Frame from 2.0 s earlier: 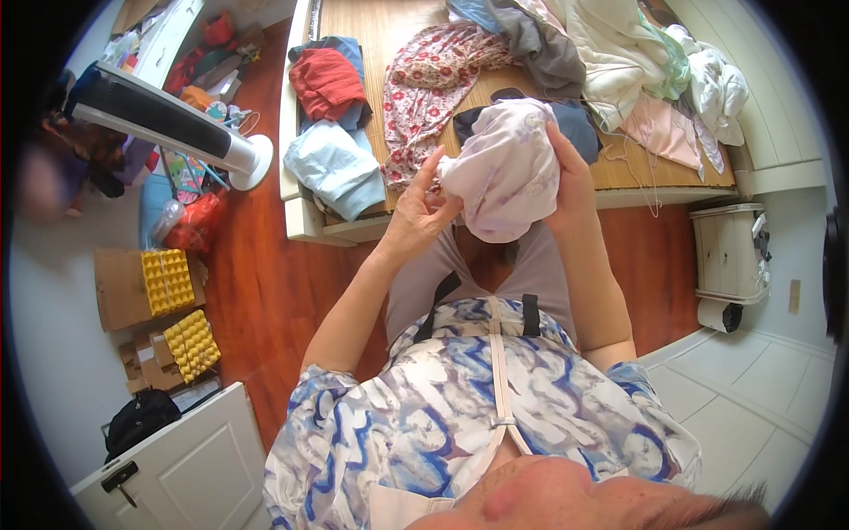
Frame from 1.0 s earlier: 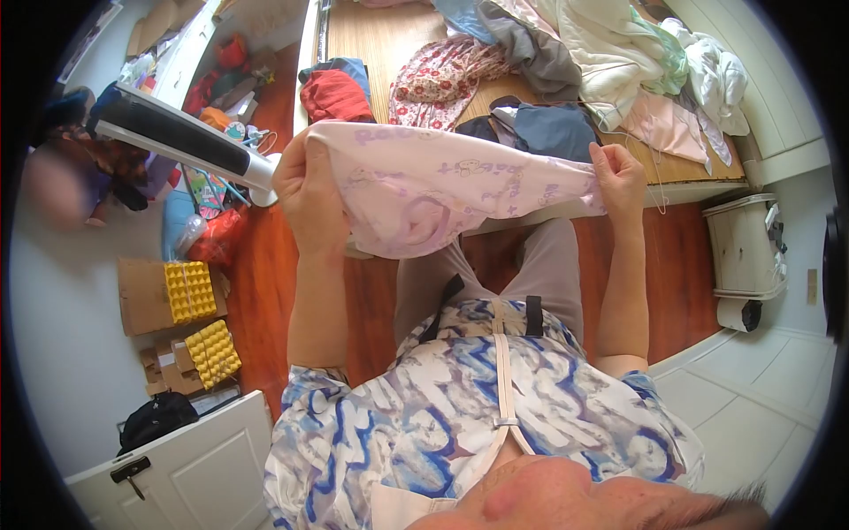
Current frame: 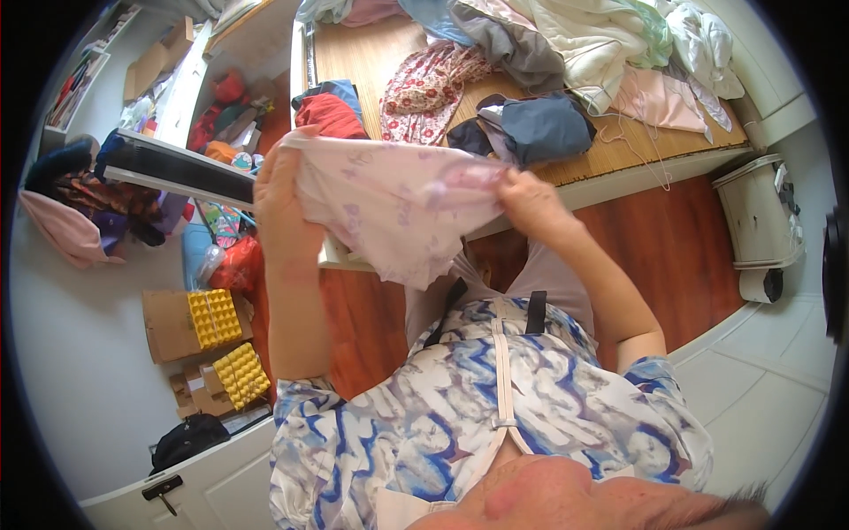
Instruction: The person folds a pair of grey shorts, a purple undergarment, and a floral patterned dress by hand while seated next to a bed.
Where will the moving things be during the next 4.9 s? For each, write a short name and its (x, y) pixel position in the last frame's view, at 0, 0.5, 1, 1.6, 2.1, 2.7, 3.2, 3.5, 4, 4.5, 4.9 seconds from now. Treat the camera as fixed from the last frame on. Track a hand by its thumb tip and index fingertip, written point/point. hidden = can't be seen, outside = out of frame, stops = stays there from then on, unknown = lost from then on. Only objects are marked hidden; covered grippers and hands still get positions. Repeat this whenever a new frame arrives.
light purple printed undergarment: (395, 201) (464, 212) (451, 234) (470, 179) (469, 183) (449, 180) (440, 190) (432, 196) (469, 174) (490, 145) (495, 149)
left hand: (282, 146)/(307, 129) (444, 200)/(444, 154) (420, 206)/(425, 200) (366, 182)/(372, 170) (332, 142)/(332, 145) (347, 134)/(345, 125) (362, 144)/(361, 136) (362, 145)/(353, 136) (368, 154)/(364, 150) (387, 98)/(384, 75) (388, 72)/(382, 63)
right hand: (508, 201)/(502, 190) (498, 184)/(500, 173) (518, 231)/(530, 218) (583, 111)/(586, 118) (572, 154)/(562, 125) (552, 178)/(551, 172) (524, 232)/(516, 216) (511, 212)/(507, 222) (557, 126)/(563, 124) (607, 79)/(611, 70) (586, 104)/(591, 91)

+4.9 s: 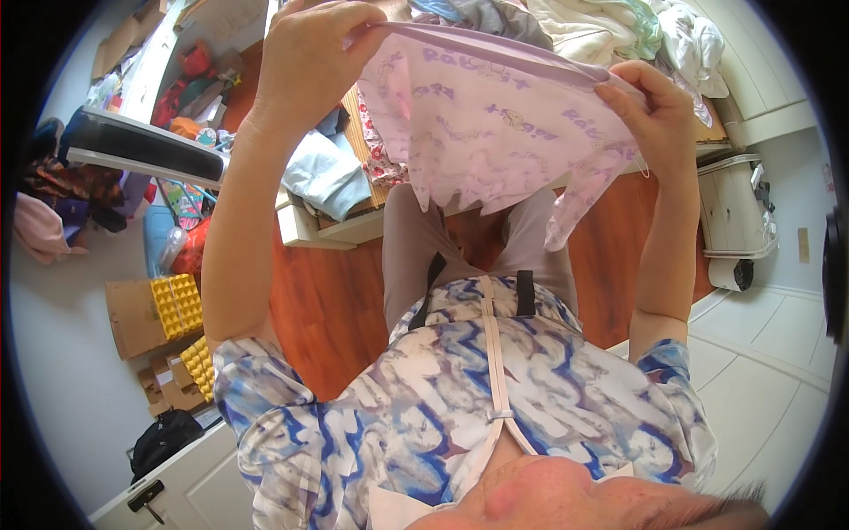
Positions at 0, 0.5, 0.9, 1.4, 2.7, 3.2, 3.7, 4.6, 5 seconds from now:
light purple printed undergarment: (497, 122) (493, 126) (496, 150) (478, 158) (442, 188) (407, 149) (368, 153) (331, 174) (318, 206)
left hand: (384, 29)/(377, 19) (373, 34)/(371, 25) (395, 97)/(391, 94) (381, 83)/(390, 86) (396, 146)/(401, 140) (364, 90)/(362, 75) (254, 99)/(295, 96) (203, 168)/(231, 137) (217, 237)/(226, 194)
right hand: (598, 86)/(603, 75) (596, 95)/(601, 87) (588, 103)/(602, 104) (559, 148)/(557, 146) (472, 222)/(467, 213) (434, 235)/(416, 232) (439, 219)/(425, 228) (471, 286)/(458, 276) (453, 225)/(450, 218)

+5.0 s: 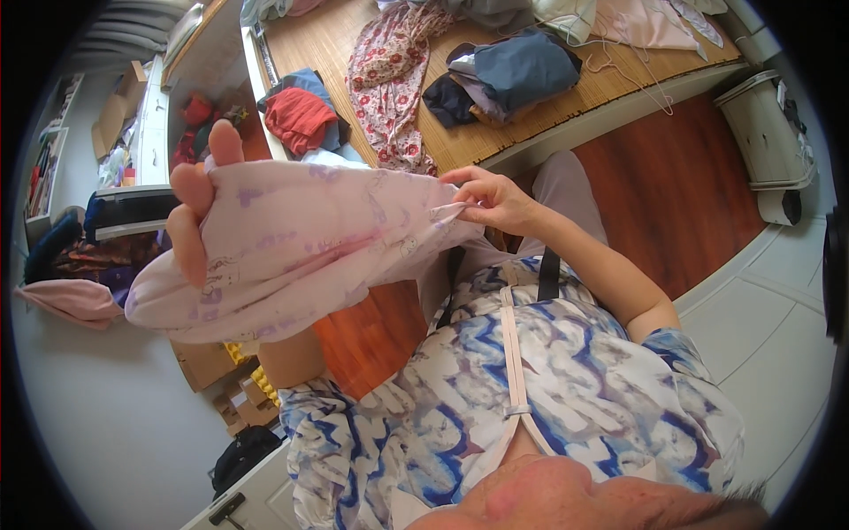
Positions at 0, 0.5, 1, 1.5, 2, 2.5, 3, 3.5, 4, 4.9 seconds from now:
light purple printed undergarment: (305, 245) (352, 203) (481, 126) (492, 149) (502, 283) (502, 235) (519, 314) (503, 301) (469, 328) (472, 317)
left hand: (213, 309)/(206, 279) (236, 223)/(228, 219) (313, 200)/(313, 187) (362, 202)/(350, 209) (348, 346)/(364, 346) (472, 270)/(475, 249) (501, 334)/(521, 300) (508, 382)/(555, 350) (457, 362)/(444, 343) (430, 347)/(433, 332)
right hand: (459, 218)/(455, 212) (519, 143)/(515, 141) (693, 56)/(684, 40) (671, 84)/(659, 73) (747, 190)/(742, 201) (725, 165)/(716, 173) (694, 177)/(669, 153) (461, 216)/(437, 216) (439, 364)/(402, 337) (448, 353)/(409, 343)

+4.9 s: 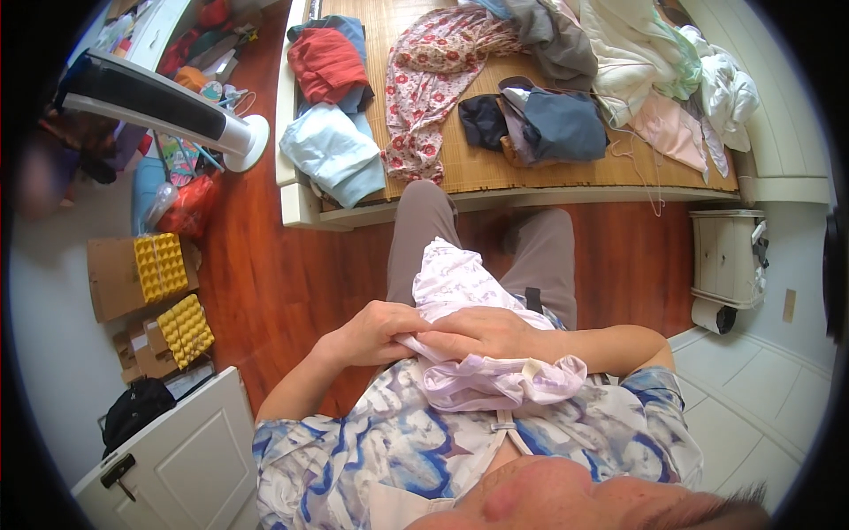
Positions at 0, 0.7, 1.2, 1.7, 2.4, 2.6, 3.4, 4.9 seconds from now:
light purple printed undergarment: (480, 331) (476, 330) (475, 332) (486, 345) (503, 266) (525, 219) (490, 334) (483, 319)
left hand: (416, 349)/(427, 335) (387, 328)/(405, 314) (505, 352)/(529, 340) (488, 365)/(509, 355) (431, 255)/(465, 242) (466, 207)/(478, 181) (437, 349)/(436, 286) (467, 286)/(488, 298)
right hand: (454, 361)/(425, 344) (471, 391)/(426, 373) (486, 409)/(456, 399) (557, 379)/(502, 318) (548, 229)/(529, 223) (581, 197)/(563, 183) (528, 336)/(522, 274) (521, 360)/(500, 299)

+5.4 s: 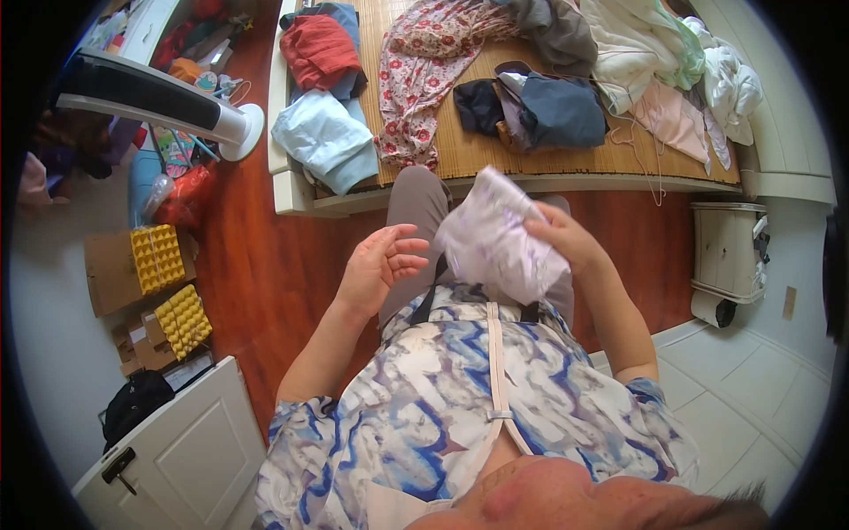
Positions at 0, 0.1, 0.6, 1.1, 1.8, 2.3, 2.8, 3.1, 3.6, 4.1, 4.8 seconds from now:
light purple printed undergarment: (499, 238) (497, 214) (439, 211) (450, 220) (451, 232) (477, 204) (484, 209) (487, 209) (482, 184) (463, 140) (441, 121)
red floral patterned dress: (421, 69) (421, 69) (421, 69) (421, 69) (421, 69) (413, 64) (421, 67) (418, 52) (364, 43) (181, 151) (472, 175)
left hand: (387, 229)/(412, 229) (392, 227)/(417, 228) (440, 206)/(448, 196) (370, 202)/(361, 194) (401, 193)/(423, 209) (410, 145)/(403, 145) (406, 160)/(404, 139) (376, 122)/(386, 118) (251, 45)/(269, 15) (68, 307)/(45, 207) (561, 258)/(605, 193)
right hand: (526, 226)/(506, 213) (527, 194)/(508, 182) (465, 207)/(458, 194) (485, 231)/(466, 216) (474, 205)/(468, 197) (511, 181)/(504, 175) (515, 188)/(507, 184) (516, 188)/(508, 184) (510, 158)/(501, 155) (493, 114)/(484, 109) (455, 180)/(430, 158)

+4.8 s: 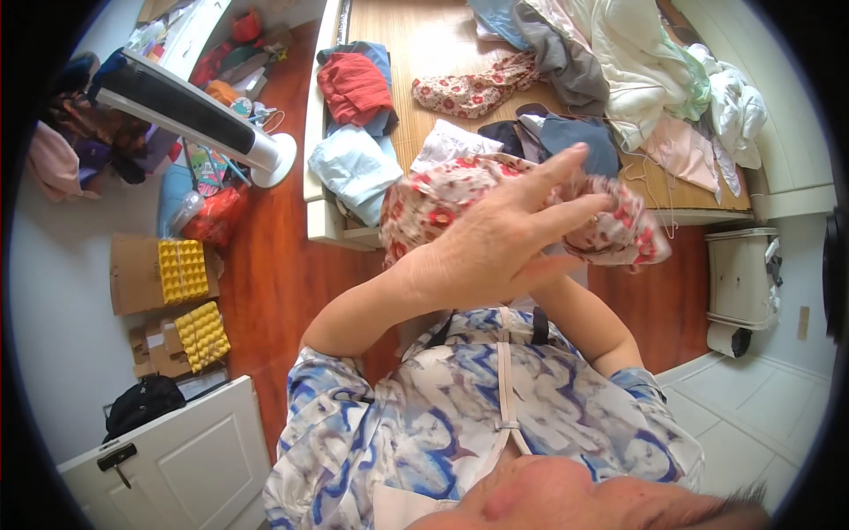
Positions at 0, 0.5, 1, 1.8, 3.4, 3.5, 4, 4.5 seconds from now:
red floral patterned dress: (491, 199) (512, 239) (493, 232) (490, 231) (463, 228) (469, 228) (461, 240) (457, 244)
left hand: (565, 266)/(600, 205) (461, 231)/(479, 229) (346, 194)/(363, 189) (332, 192)/(356, 189) (412, 183)/(432, 174) (406, 185)/(425, 175) (457, 258)/(438, 217) (418, 222)/(437, 211)
right hand: (477, 205)/(455, 186) (529, 218)/(501, 212) (555, 230)/(545, 208) (601, 214)/(582, 203) (487, 231)/(471, 221) (504, 214)/(485, 206) (483, 184)/(470, 188) (475, 193)/(459, 197)

